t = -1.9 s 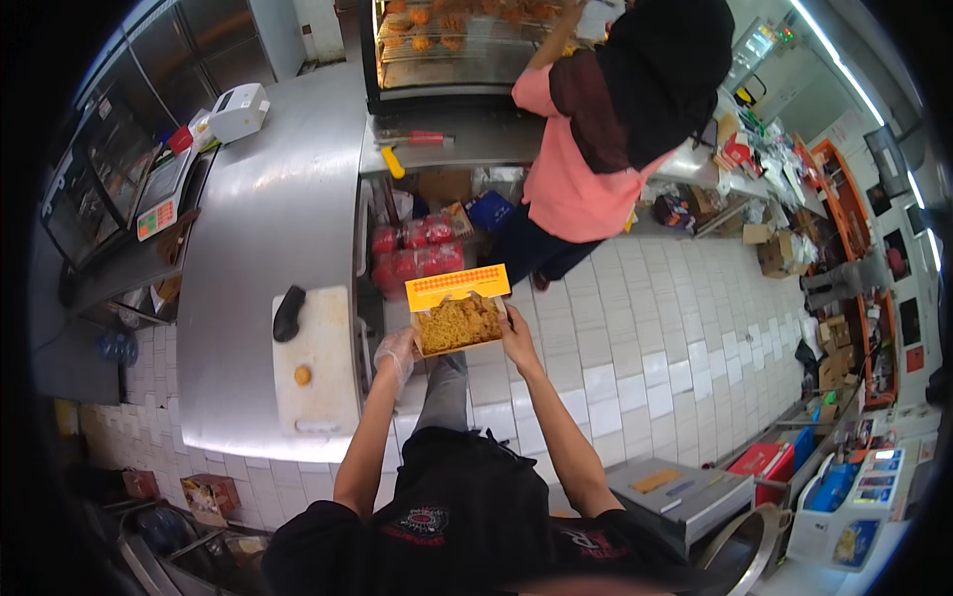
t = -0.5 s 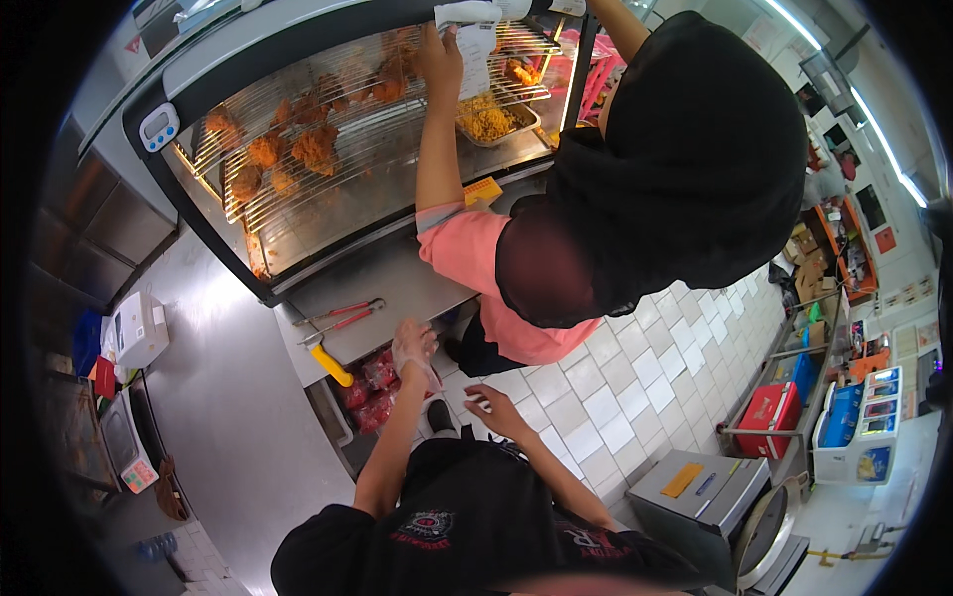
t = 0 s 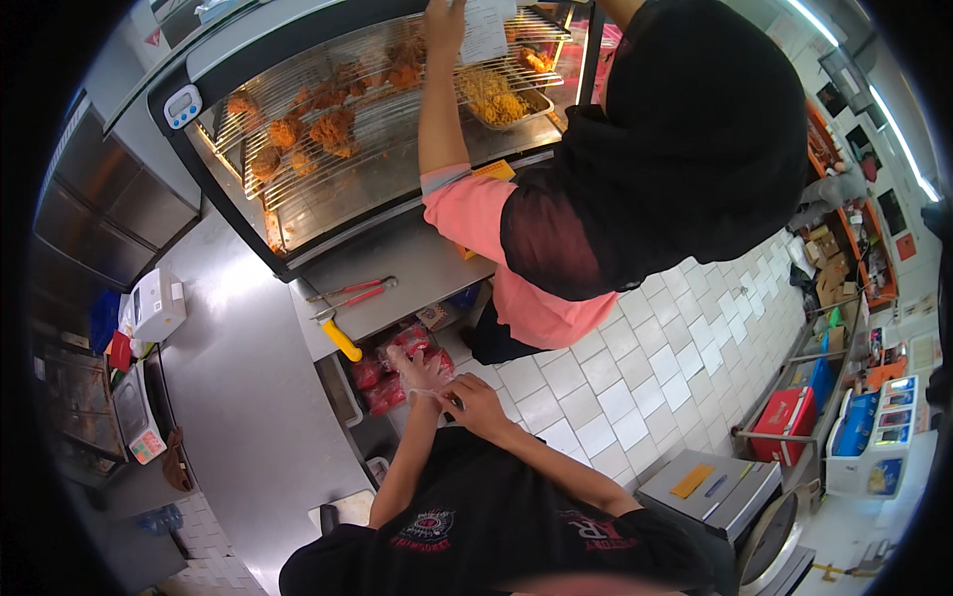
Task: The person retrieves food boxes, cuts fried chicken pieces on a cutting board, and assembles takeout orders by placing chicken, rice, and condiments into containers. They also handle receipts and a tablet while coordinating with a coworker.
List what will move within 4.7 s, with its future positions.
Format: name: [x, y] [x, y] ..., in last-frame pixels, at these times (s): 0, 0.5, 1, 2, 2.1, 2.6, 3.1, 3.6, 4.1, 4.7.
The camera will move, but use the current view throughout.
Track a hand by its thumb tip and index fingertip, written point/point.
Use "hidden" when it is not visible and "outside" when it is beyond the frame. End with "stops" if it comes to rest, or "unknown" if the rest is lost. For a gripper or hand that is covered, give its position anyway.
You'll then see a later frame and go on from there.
left hand: [391, 351]/[394, 348] [407, 348]/[418, 355] [450, 385]/[445, 393] [467, 429]/[472, 433] [439, 436]/[449, 440] [420, 434]/[434, 433] [474, 410]/[456, 410] [547, 450]/[538, 462] [691, 355]/[681, 353] [758, 305]/[749, 302]
right hand: [443, 399]/[447, 393] [456, 409]/[464, 404] [531, 435]/[530, 429] [532, 457]/[527, 449] [510, 443]/[507, 438] [450, 400]/[460, 407] [523, 434]/[525, 432] [676, 422]/[669, 435] [739, 407]/[733, 411] [775, 368]/[772, 370]

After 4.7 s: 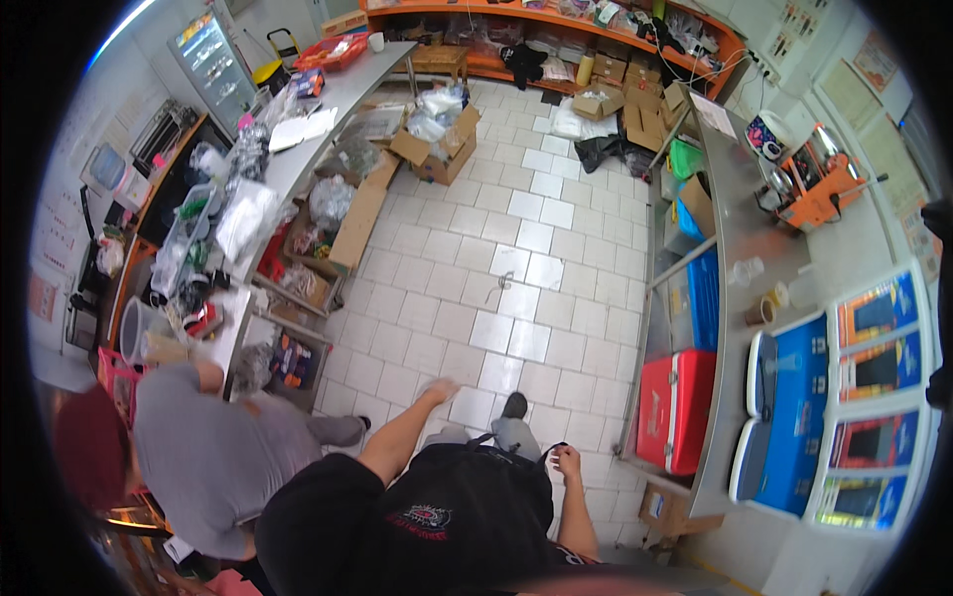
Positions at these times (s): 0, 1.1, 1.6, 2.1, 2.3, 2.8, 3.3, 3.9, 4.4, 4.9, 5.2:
stack of flat blue takeout boxes: hidden hidden [416, 48] [416, 48] [416, 48] [413, 50] [421, 55] [437, 23] [479, 18] [508, 20] [532, 37]
left hand: [460, 386]/[453, 384] [498, 122]/[494, 129] [465, 100]/[467, 105] [451, 54]/[455, 59] [456, 61]/[460, 66] [498, 67]/[504, 68] [501, 58]/[507, 59] [483, 44]/[486, 50] [491, 32]/[484, 45] [528, 35]/[511, 49] [553, 59]/[529, 71]
right hand: [557, 443]/[554, 446] [573, 146]/[573, 150] [524, 81]/[524, 84] [481, 45]/[481, 46] [449, 47]/[450, 47] [420, 55]/[420, 48] [423, 57]/[426, 56] [442, 24]/[441, 26] [482, 11]/[472, 18] [507, 12]/[493, 18] [527, 28]/[527, 29]

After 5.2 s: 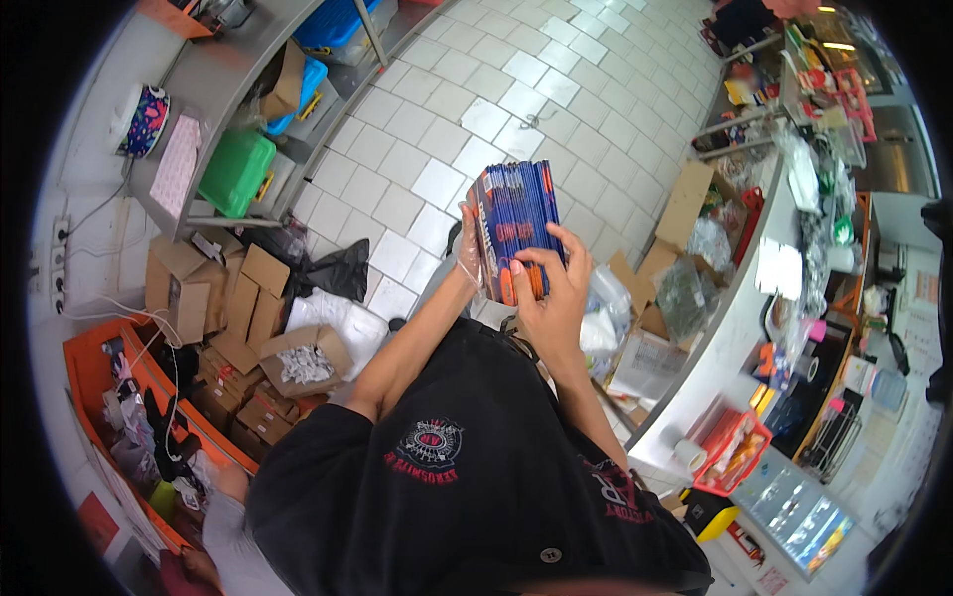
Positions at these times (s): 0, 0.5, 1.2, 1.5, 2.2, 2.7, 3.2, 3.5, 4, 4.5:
stack of flat blue takeout boxes: [515, 229] [600, 3] outside outside outside outside outside outside outside outside
left hand: [456, 205]/[520, 195] [544, 0]/[581, 13] outside outside outside outside outside outside outside outside
right hand: [522, 270]/[528, 255] [617, 12]/[622, 7] outside outside outside outside outside outside outside outside

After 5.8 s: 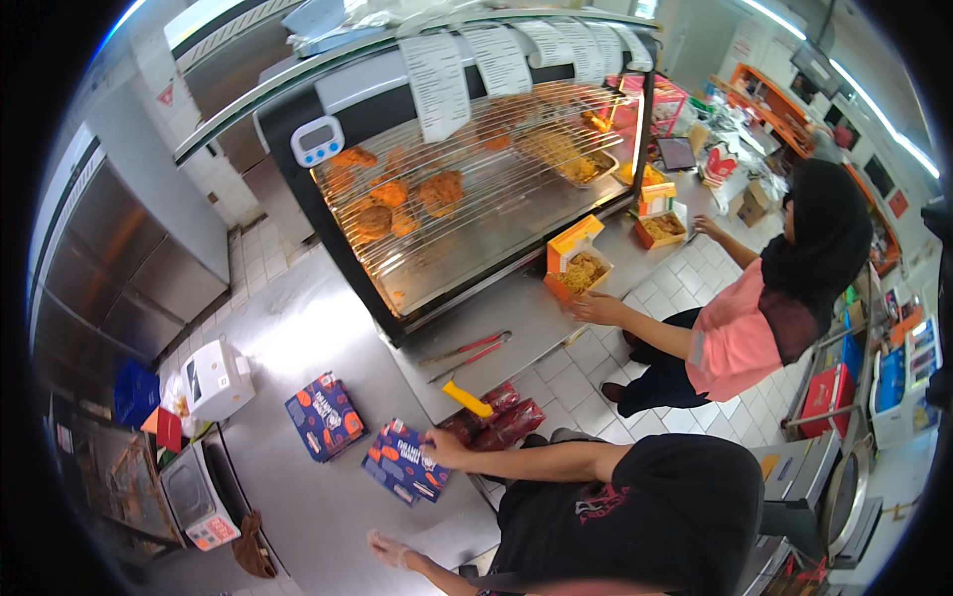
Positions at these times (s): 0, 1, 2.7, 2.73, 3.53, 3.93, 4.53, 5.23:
blue and orange takeout box: [415, 456] [539, 359] [581, 257] [581, 257] [590, 257] stops
blue and orange takeout box: [387, 475] [387, 475] [387, 475] [387, 475] [405, 480] [458, 422] [539, 354] [563, 341]
left hand: [372, 533]/[372, 531] [514, 400]/[503, 395] [520, 477]/[500, 485] [517, 489]/[500, 495] [478, 513]/[470, 511] [447, 451]/[438, 447] [506, 391]/[495, 378] [540, 374]/[525, 360]
right hand: [418, 448]/[422, 439] [573, 380]/[564, 359] [596, 267]/[598, 253] [598, 264]/[601, 251] [424, 471]/[431, 474] [497, 462]/[486, 439] [589, 315]/[589, 309] [600, 325]/[571, 314]

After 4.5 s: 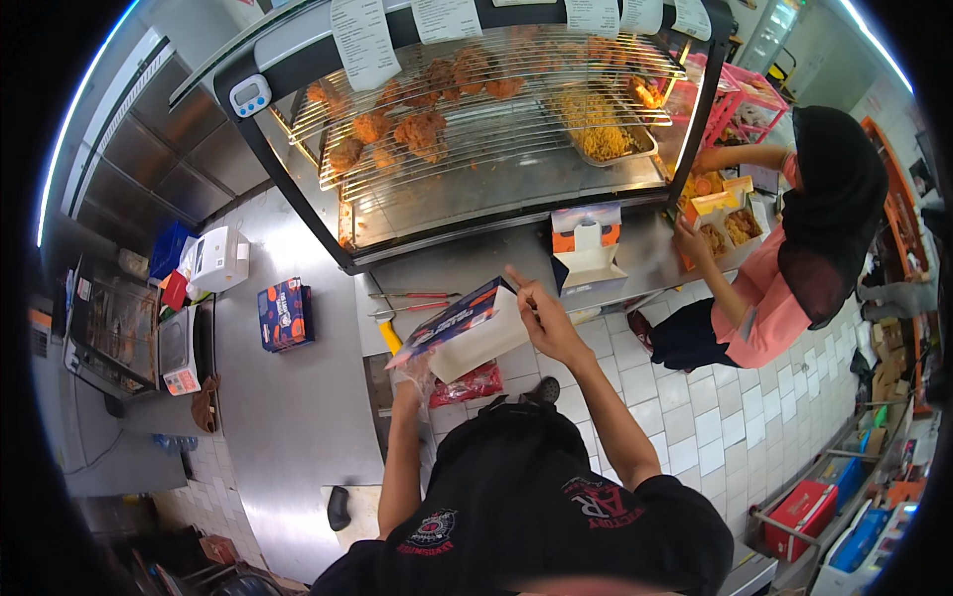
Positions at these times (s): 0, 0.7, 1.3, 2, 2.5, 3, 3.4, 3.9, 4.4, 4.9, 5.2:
blue and orange takeout box: [462, 331] [506, 326] [509, 256] hidden hidden hidden hidden [511, 256] stops
white wrapped rice portion: hidden hidden hidden hidden hidden hidden hidden [498, 402] [509, 278] [507, 288] hidden
white wrapped rice portion: hidden hidden hidden hidden hidden hidden hidden [513, 395] [588, 280] [572, 277] [571, 279]
left hand: [426, 352]/[426, 335] [468, 350]/[460, 329] [456, 384]/[453, 378] unknown
right hand: [521, 313]/[518, 307] [557, 326]/[525, 302] [543, 268]/[543, 249] [497, 408]/[496, 406] [510, 395]/[509, 396] [509, 393]/[508, 394] [508, 394]/[506, 395] [522, 384]/[517, 383] [596, 281]/[592, 271] [582, 280]/[576, 272] [589, 280]/[583, 268]

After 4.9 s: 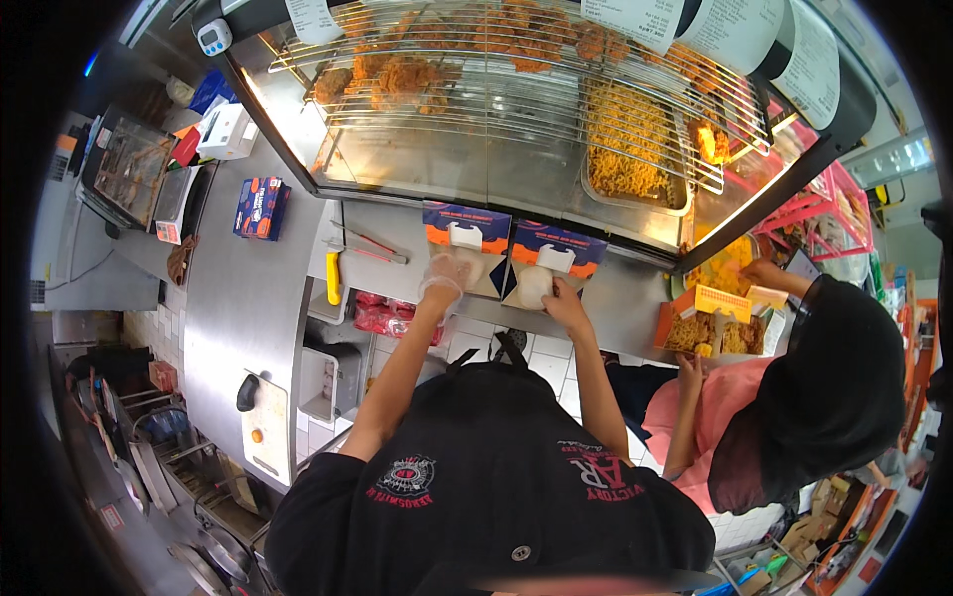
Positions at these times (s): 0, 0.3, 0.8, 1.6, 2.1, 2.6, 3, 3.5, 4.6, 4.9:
handful of fried chicken pieces: hidden hidden hidden hidden outside outside outside outside outside [253, 554]
left hand: [471, 268]/[452, 261] [473, 275]/[431, 249] [460, 262]/[412, 238] [306, 516]/[314, 507] outside outside outside outside outside [257, 550]/[254, 534]
right hand: [541, 295]/[543, 283] [549, 298]/[551, 283] [542, 299]/[553, 275] [353, 536]/[352, 534] outside outside outside [359, 586]/[359, 582] [338, 560]/[337, 555] [298, 480]/[299, 475]

